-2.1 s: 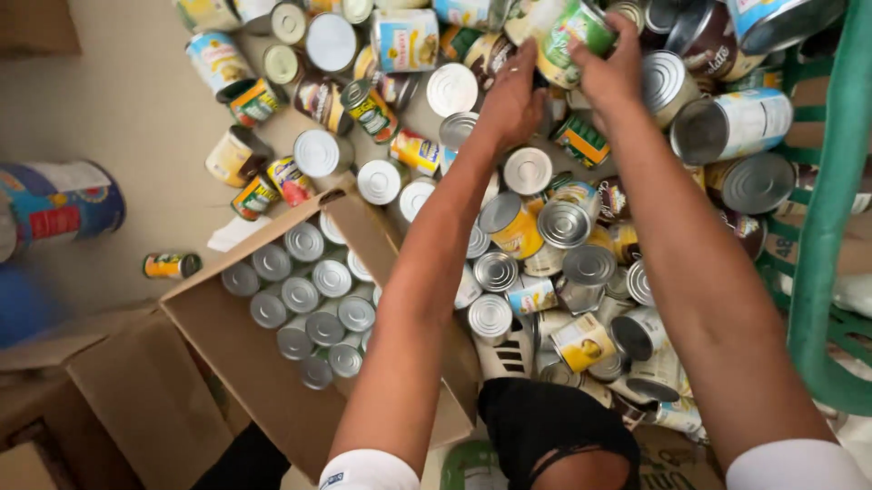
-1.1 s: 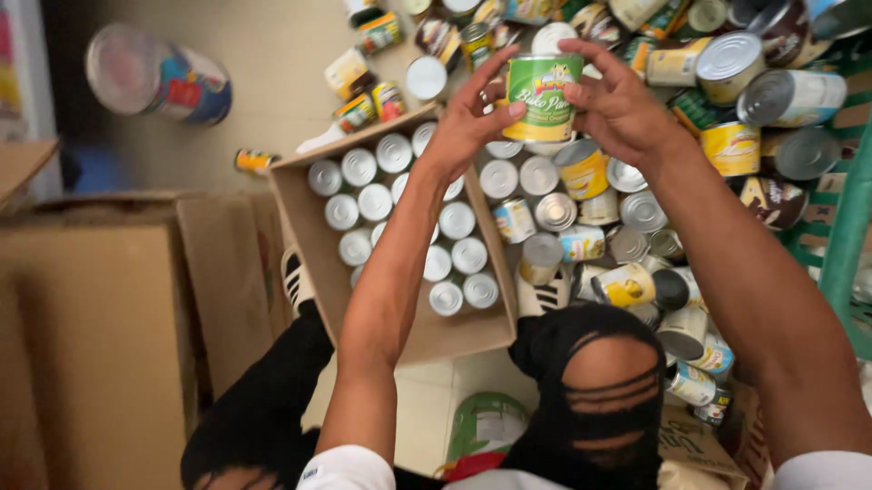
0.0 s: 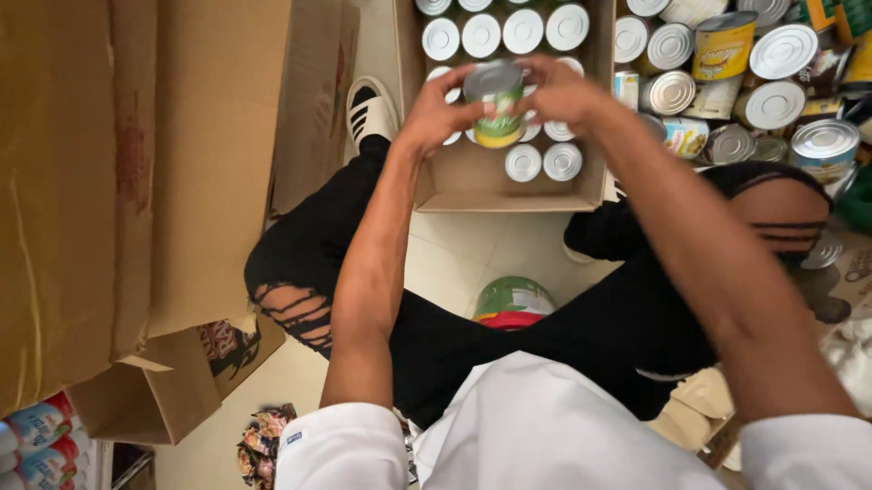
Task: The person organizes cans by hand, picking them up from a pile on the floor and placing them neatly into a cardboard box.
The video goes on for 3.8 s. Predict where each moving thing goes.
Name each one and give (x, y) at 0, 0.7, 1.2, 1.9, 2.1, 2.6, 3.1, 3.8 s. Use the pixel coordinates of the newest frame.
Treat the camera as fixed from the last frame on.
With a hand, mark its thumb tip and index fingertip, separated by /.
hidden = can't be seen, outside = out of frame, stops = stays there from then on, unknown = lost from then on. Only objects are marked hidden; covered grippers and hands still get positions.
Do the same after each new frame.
green and yellow labeled can: (496, 103) (491, 164) (489, 164) (489, 167) (489, 168) (488, 169) (490, 163) (489, 162)
left hand: (492, 111)/(481, 69) (487, 183)/(481, 142) (483, 174)/(479, 147) (481, 173)/(478, 150) (481, 174)/(477, 150) (484, 170)/(471, 153) (489, 159)/(477, 143) outside
right hand: (512, 113)/(514, 66) (504, 176)/(499, 156) (500, 169)/(495, 149) (513, 173)/(508, 153) (514, 174)/(508, 154) (511, 164)/(510, 157) (513, 162)/(514, 155) (606, 12)/(600, 15)

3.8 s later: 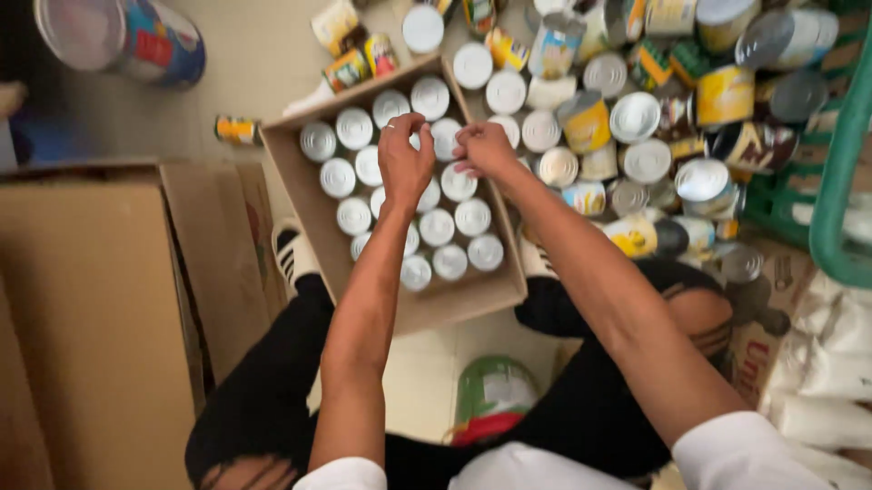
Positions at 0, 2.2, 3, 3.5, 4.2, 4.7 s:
green and yellow labeled can: hidden outside (446, 87) (395, 238) (366, 318) (350, 303)
left hand: (424, 125)/(420, 119) outside (428, 94)/(431, 83) (372, 250)/(395, 224) (370, 347)/(358, 294) (368, 336)/(329, 276)
right hand: (460, 134)/(457, 135) outside (478, 93)/(469, 38) (426, 239)/(414, 185) (373, 322)/(357, 271) (363, 314)/(353, 263)

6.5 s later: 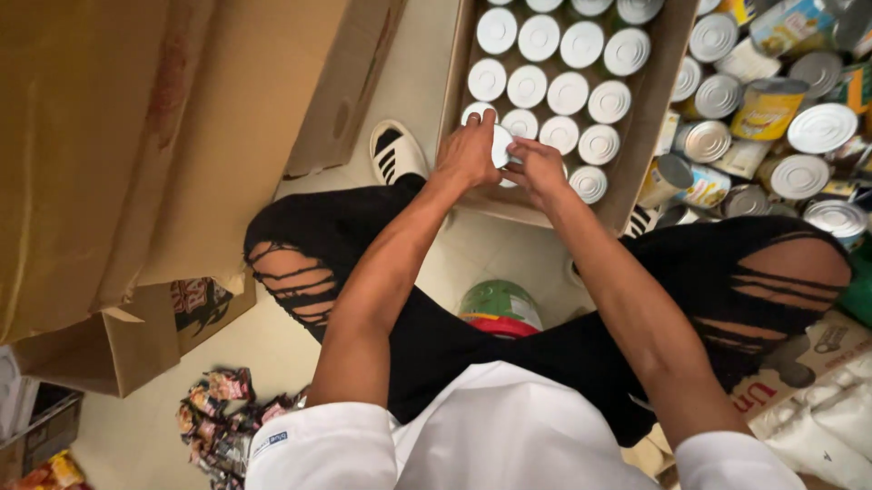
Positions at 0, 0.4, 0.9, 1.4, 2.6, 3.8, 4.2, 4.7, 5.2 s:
green and yellow labeled can: (496, 147) (471, 166) (475, 162) stops
open cardboard box of upright cans: (559, 88) (559, 88) (559, 88) (559, 88) (559, 88) (594, 54) (588, 71) (546, 96) (569, 115)
green tub with red lid: (499, 310) (499, 310) (499, 310) (499, 310) (529, 323) (484, 241) (485, 261) stops
left hand: (497, 177)/(489, 124) (464, 167)/(467, 143) (468, 162)/(466, 144) (466, 169)/(465, 145) (518, 340)/(528, 327) (455, 240)/(476, 232) (519, 65)/(511, 27) (468, 28)/outside (512, 41)/(515, 7)
right hand: (513, 146)/(508, 138) (493, 175)/(486, 169) (484, 180)/(479, 166) (483, 178)/(479, 169) outside (669, 96)/(682, 93) (660, 125)/(701, 121) (611, 175)/(615, 176) (620, 208)/(625, 213)

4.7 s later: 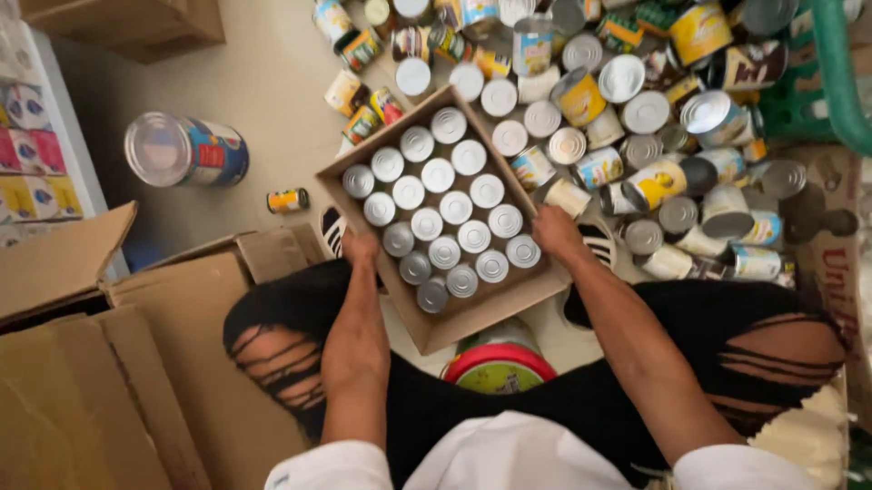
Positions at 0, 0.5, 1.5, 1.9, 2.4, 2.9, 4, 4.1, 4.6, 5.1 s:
open cardboard box of upright cans: (443, 218) (466, 219) (476, 219) stops
left hand: (363, 226)/(343, 214) (392, 213)/(377, 193) (257, 295)/(256, 281) (275, 288)/(273, 273) (282, 290)/(279, 284) (270, 330)/(270, 329) (781, 317)/(783, 313) (786, 324)/(785, 314) (803, 341)/(797, 332) (460, 279)/(461, 264)
right hand: (533, 221)/(538, 217) (559, 238)/(569, 236) (813, 314)/(816, 299) (831, 325)/(834, 314) (860, 365)/(866, 346) (851, 326)/(862, 329) (824, 340)/(833, 338) (827, 344)/(835, 341) (839, 361)/(842, 353) (836, 314)/(848, 297)

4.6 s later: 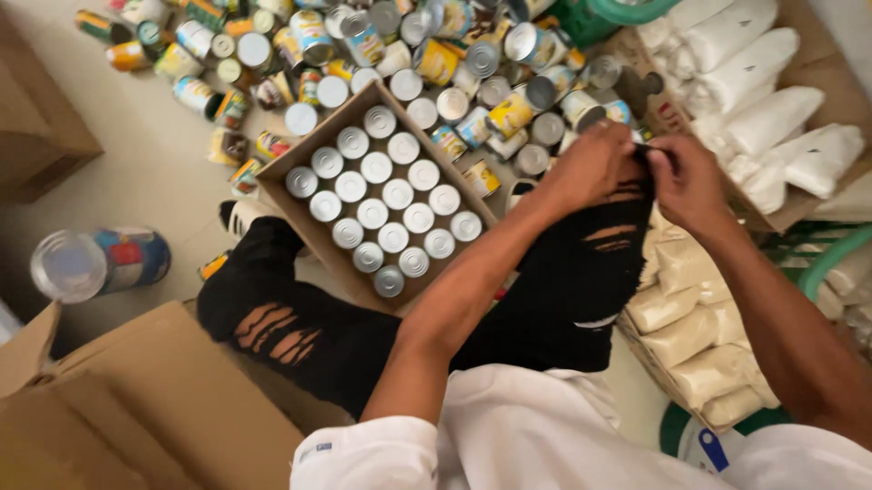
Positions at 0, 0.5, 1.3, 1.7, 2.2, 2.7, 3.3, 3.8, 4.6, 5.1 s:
green and cream labeled can: hidden hidden hidden hidden hidden outside outside (364, 119) (404, 204) (392, 179)
left hand: (623, 152)/(619, 149) (349, 219)/(346, 208) (263, 304)/(264, 302) (204, 180)/(192, 174) outside unknown
right hand: (653, 155)/(654, 149) (625, 118)/(631, 105) (504, 131)/(494, 111) (489, 60)/(481, 45) outside outside outside (375, 139)/(361, 92) (409, 178)/(398, 202) (402, 159)/(390, 165)

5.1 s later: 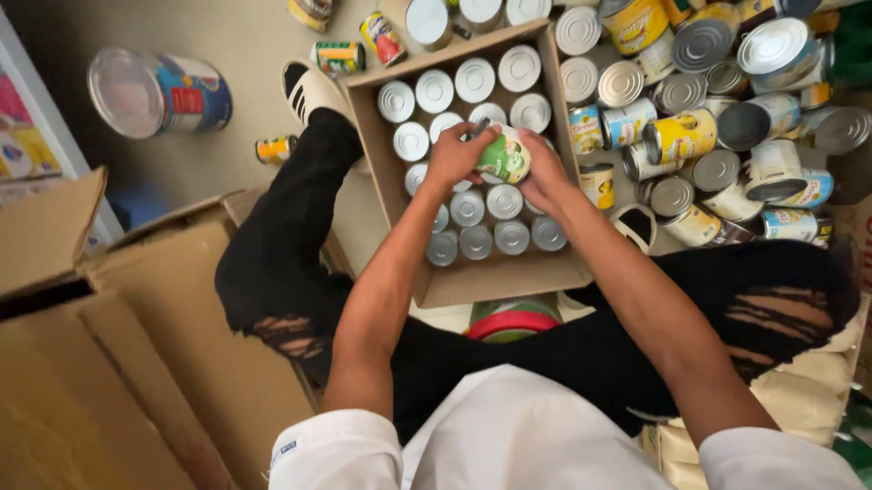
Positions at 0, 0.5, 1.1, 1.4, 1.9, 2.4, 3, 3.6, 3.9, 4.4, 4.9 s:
green and cream labeled can: (501, 154) (517, 73) stops
green and cream labeled can: hidden hidden hidden hidden hidden hidden outside outside outside outside (472, 132)
left hand: (498, 128)/(485, 133) (543, 85)/(500, 44) (532, 86)/(501, 51) (531, 83)/(496, 52) (490, 53)/(474, 36) outside outside outside outside outside (473, 151)/(450, 107)
right hand: (524, 131)/(505, 130) (535, 94)/(525, 88) (524, 103)/(525, 79) (522, 110)/(525, 88) (542, 64)/(548, 51) (538, 32)/(554, 21) outside outside outside outside (494, 128)/(484, 121)

